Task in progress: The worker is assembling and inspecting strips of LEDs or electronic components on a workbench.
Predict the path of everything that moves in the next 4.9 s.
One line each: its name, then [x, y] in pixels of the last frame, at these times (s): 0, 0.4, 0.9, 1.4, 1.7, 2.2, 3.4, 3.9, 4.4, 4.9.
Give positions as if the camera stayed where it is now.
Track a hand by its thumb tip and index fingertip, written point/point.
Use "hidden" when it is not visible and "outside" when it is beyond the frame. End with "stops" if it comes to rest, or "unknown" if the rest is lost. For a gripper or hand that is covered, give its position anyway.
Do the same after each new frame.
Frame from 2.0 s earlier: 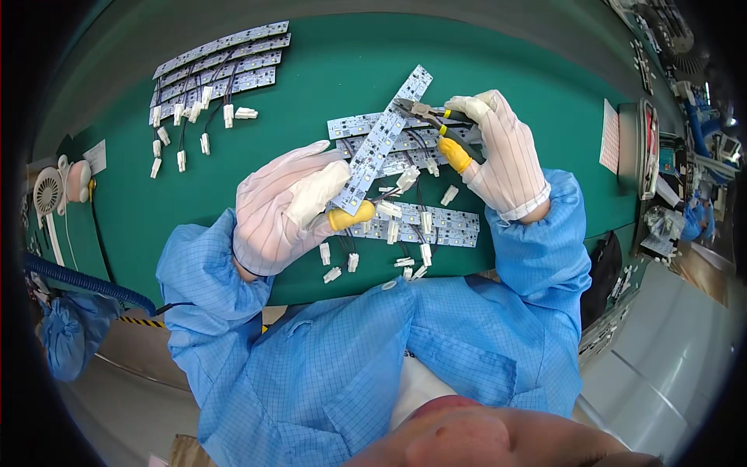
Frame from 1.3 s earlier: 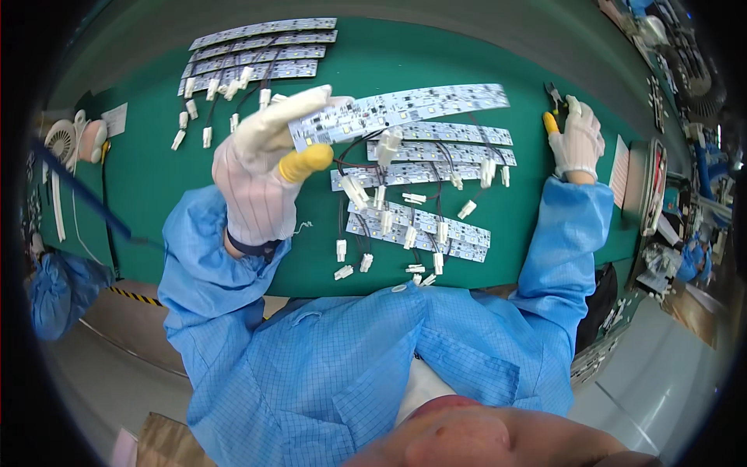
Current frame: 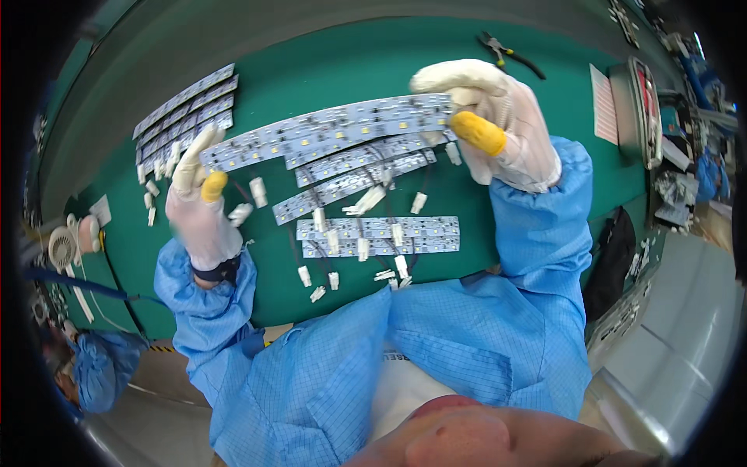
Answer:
LED strip board with wired plugs: [327, 127] [330, 127] [314, 143] [313, 130] [316, 135] [323, 139] [333, 129] [308, 127] [193, 82] [188, 102]
bunch of LED strip boards: [187, 117] [187, 117] [187, 117] [187, 117] [187, 117] [187, 117] [187, 117] [187, 117] [187, 117] [199, 142]
left hand: [216, 167]/[210, 133] [221, 166]/[213, 131] [235, 209]/[217, 153] [236, 181]/[216, 131] [229, 198]/[217, 141] [224, 156]/[221, 128] [210, 166]/[241, 149] [194, 160]/[199, 133] [147, 121]/[152, 82] [190, 188]/[155, 130]
right hand: [493, 135]/[424, 77] [471, 123]/[419, 81] [458, 94]/[427, 66] [470, 103]/[432, 66] [461, 99]/[431, 65] [466, 143]/[407, 103] [477, 96]/[432, 111] [444, 110]/[402, 70] [449, 105]/[404, 81] [473, 107]/[416, 89]

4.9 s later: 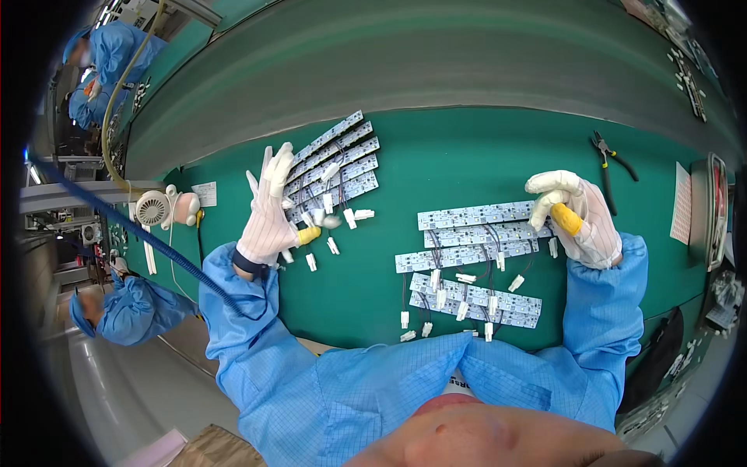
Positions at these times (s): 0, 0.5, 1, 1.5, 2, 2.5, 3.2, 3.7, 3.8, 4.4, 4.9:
bunch of LED strip boards: [334, 177] [267, 70] [239, 94] stops
LED strip board with wired plugs: [479, 215] [479, 215] [479, 215] [479, 215] [479, 215] [444, 231] [467, 229] [460, 235] [459, 239] [464, 240] [475, 230]
left hand: [314, 213]/[290, 152] [253, 77]/[234, 68] [417, 212]/[427, 182] [408, 201]/[423, 180] [398, 198]/[410, 178] [369, 222]/[405, 192] [402, 267]/[394, 218] [391, 267]/[384, 216] [385, 266]/[377, 214] [372, 253]/[367, 205] [360, 225]/[357, 182]
right hand: [578, 224]/[534, 187] [550, 231]/[528, 195] [550, 444]/[579, 435] outside [530, 206]/[521, 187] [506, 238]/[520, 198] [580, 223]/[556, 172] [587, 242]/[559, 180] [587, 244]/[560, 183] [589, 256]/[558, 192] [560, 255]/[537, 209]

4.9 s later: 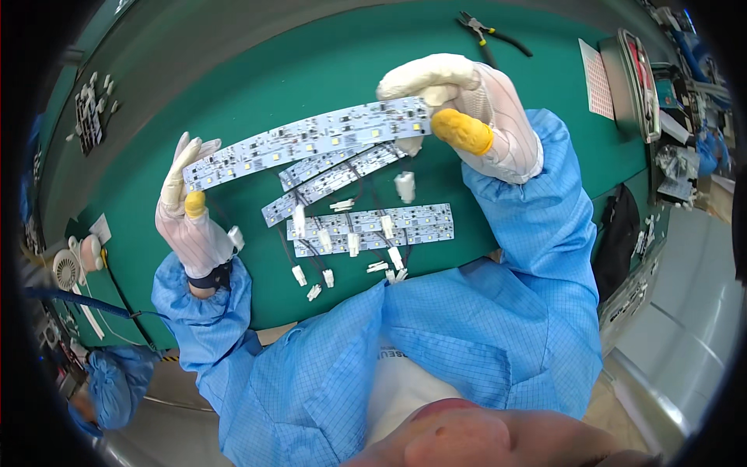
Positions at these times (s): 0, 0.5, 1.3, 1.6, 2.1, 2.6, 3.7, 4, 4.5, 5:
LED strip board with wired plugs: [306, 138] [297, 139] [286, 135] [295, 139] [292, 141] [302, 124] [202, 142] [177, 157] stops
LED strip board with wired plugs: [344, 155] [344, 155] [344, 155] [344, 155] [344, 155] [344, 155] [344, 155] [319, 149] [296, 154] [289, 148]
left hand: [199, 187]/[198, 145] [205, 190]/[188, 149] [208, 183]/[194, 143] [214, 221]/[201, 153] [194, 165]/[189, 136] [199, 177]/[211, 147] [137, 172]/[150, 154] [157, 173]/[167, 143] [214, 194]/[253, 156] [246, 210]/[224, 157]
right hand: [430, 131]/[389, 92] [482, 135]/[395, 75] [437, 116]/[394, 78] [438, 87]/[401, 67] [431, 137]/[378, 92] [461, 103]/[403, 74] [406, 135]/[384, 94] [402, 139]/[394, 101] [419, 103]/[401, 66] [453, 88]/[401, 61]

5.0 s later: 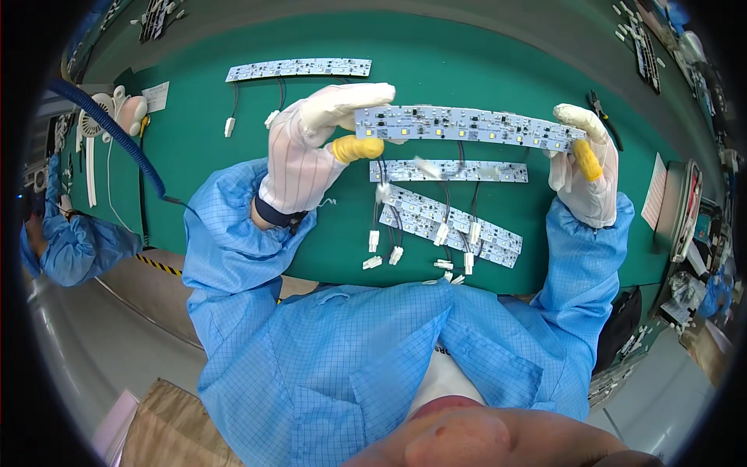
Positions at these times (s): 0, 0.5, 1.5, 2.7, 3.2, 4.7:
LED strip board with wired plugs: [472, 124] [475, 126] [470, 121] [457, 124] [450, 125] [453, 116]
left hand: [382, 152]/[383, 92] [360, 137]/[361, 85] [352, 129]/[345, 71] [364, 146]/[364, 82] [342, 93]/[347, 64] [331, 93]/[361, 85]
right hand: [596, 154]/[556, 109] [610, 186]/[557, 112] [601, 187]/[558, 121] [591, 164]/[547, 110] [585, 186]/[533, 131] [589, 145]/[538, 126]

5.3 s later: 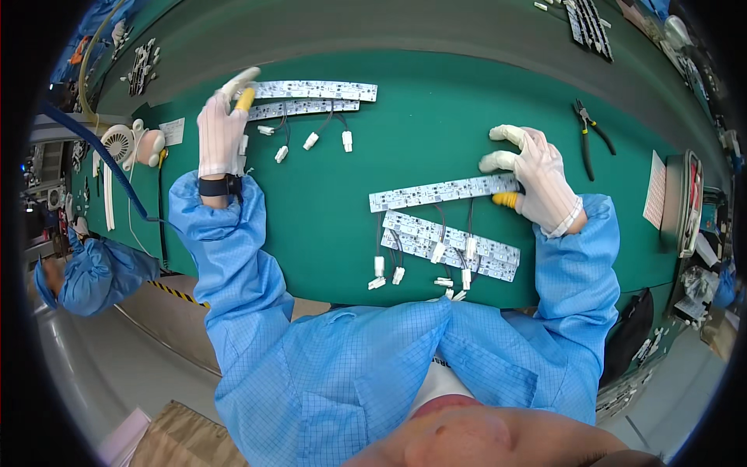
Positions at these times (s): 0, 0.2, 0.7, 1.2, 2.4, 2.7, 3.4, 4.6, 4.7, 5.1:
LED strip board with wired plugs: [447, 191] [461, 192] [449, 150] [444, 151] [448, 148] [445, 151] [440, 150] [439, 155] [434, 152] [438, 136]
left hand: [243, 95]/[249, 71] [270, 92]/[265, 60] [375, 177]/[373, 126] [361, 177]/[364, 127] [333, 135]/[333, 106] [337, 147]/[331, 108] [354, 177]/[352, 125] [340, 129]/[336, 102] [338, 127]/[334, 101] [344, 158]/[355, 121]
right hand: [502, 195]/[489, 158] [516, 201]/[508, 170] [547, 161]/[522, 126] [576, 168]/[533, 130] [575, 186]/[524, 145] [583, 200]/[526, 139] [568, 173]/[528, 133] [571, 196]/[516, 150] [570, 191]/[515, 149] [562, 171]/[515, 126]

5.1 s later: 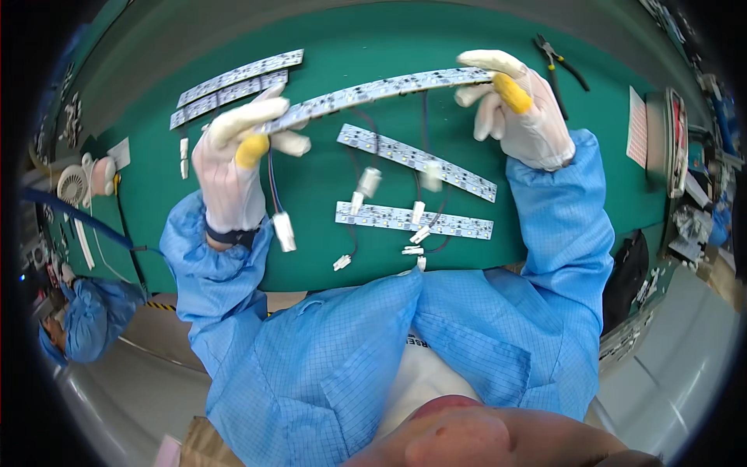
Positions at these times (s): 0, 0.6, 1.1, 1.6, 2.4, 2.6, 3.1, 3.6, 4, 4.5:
LED strip board with wired plugs: [373, 91] [375, 103] [376, 97] [243, 59] [238, 54] stops
LED strip board with wired plugs: [420, 161] [420, 161] [420, 161] [420, 161] [404, 144] [392, 129] [315, 26] [344, 44] [271, 2] [259, 21]
bunch of LED strip boards: outside outside outside outside outside outside [393, 90] [424, 118] stops
LED strip board with wired plugs: hidden hidden hidden hidden hidden hidden [433, 79] [416, 90] [415, 34] [427, 45]
left hand: [263, 140]/[275, 95] [251, 104]/[265, 82] [240, 117]/[276, 84] [165, 80]/[165, 64] [356, 152]/[360, 122] [339, 131]/[343, 108] [144, 135]/[187, 70] [195, 102]/[228, 60] [172, 87]/[206, 49] [151, 117]/[190, 54]
right hand: [529, 109]/[466, 66] [528, 110]/[470, 91] [519, 96]/[464, 78] [494, 103]/[454, 64] outside outside [456, 117]/[432, 83] [486, 65]/[465, 22] [478, 16]/[463, 10] [427, 174]/[391, 152]

